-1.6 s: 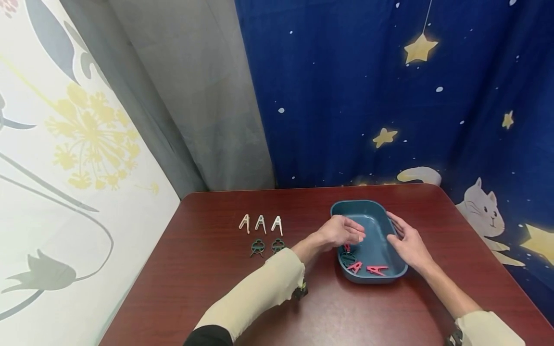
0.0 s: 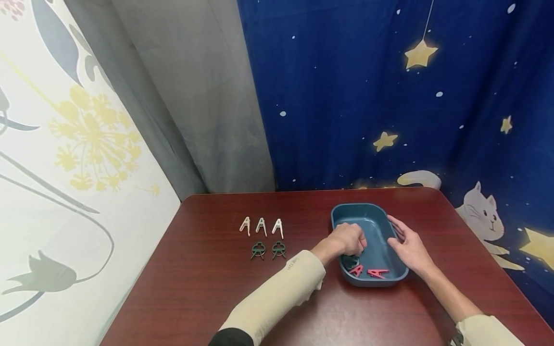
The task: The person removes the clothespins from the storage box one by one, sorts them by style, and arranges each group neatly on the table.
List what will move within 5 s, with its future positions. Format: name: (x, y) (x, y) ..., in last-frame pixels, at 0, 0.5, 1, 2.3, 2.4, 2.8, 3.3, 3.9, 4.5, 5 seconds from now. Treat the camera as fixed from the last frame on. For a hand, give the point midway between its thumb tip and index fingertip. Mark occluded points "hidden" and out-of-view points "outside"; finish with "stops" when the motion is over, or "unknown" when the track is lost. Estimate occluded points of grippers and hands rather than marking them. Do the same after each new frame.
dark green clip: (351, 262) (360, 258) (366, 255) (352, 232) (348, 230) (328, 219) (308, 216) (288, 214) (276, 213) (263, 214)
left hand: (357, 252) (363, 248) (363, 246) (345, 224) (340, 222) (319, 215) (299, 211) (279, 210) (267, 209) (257, 211)

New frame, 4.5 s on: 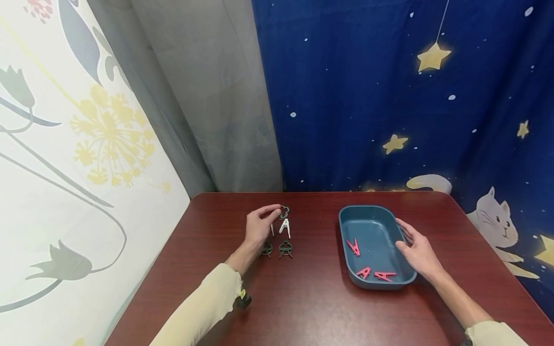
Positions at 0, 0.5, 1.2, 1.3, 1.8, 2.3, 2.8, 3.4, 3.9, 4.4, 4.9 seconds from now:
dark green clip: (284, 212) (271, 214) (258, 225) (256, 226) (248, 233) (248, 242) (248, 245) stops
left hand: (275, 209) (265, 210) (250, 222) (248, 224) (239, 229) (239, 237) (238, 241) (238, 243) (237, 244) (235, 245) (228, 227)

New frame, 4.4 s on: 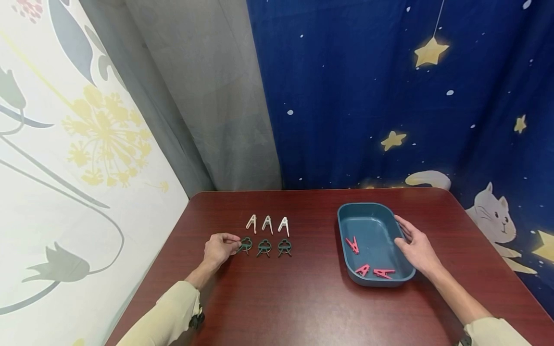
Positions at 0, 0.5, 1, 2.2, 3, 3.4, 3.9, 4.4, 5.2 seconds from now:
left hand: (234, 244) (226, 226) (248, 193) (357, 211) (386, 243) (391, 258) (391, 271) (392, 275) (388, 272)

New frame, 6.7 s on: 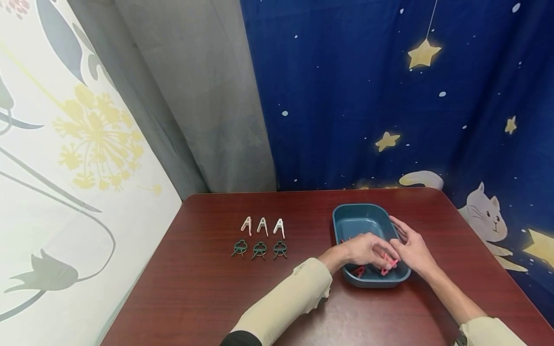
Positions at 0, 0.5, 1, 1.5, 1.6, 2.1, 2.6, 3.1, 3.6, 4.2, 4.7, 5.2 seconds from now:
pink clothespin: (389, 266) (391, 269) (387, 263) (365, 244) (360, 240) (330, 231) (306, 240) (290, 253) (284, 262) (278, 267) stops
left hand: (391, 267) (391, 266) (383, 258) (362, 240) (356, 237) (325, 228) (297, 239) (280, 252) (274, 258) (267, 271) (270, 280) (272, 282)

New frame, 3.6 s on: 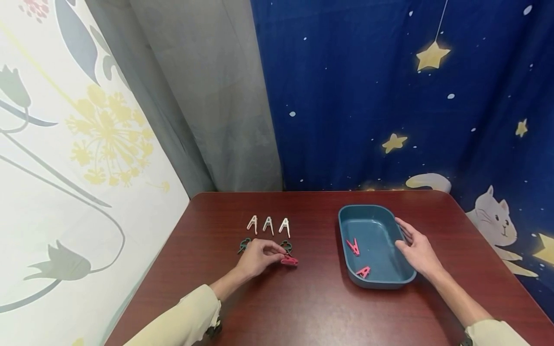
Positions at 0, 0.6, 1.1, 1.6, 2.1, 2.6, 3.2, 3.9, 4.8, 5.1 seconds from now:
left hand: (280, 257) (272, 270) (275, 278) (277, 281) (275, 280) (274, 281) (277, 233) (320, 202) (357, 225) (361, 228)

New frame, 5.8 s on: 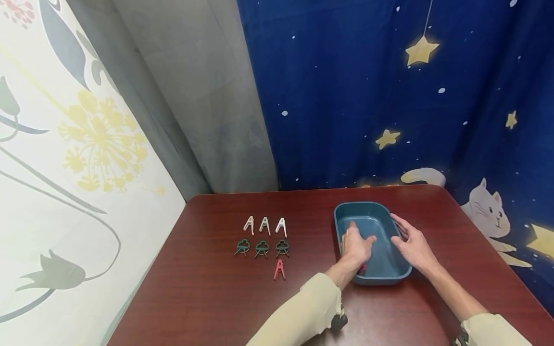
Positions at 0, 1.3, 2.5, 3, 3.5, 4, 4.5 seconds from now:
pink clothespin: hidden hidden (375, 239) (379, 230) (383, 227) (388, 226) (390, 224)

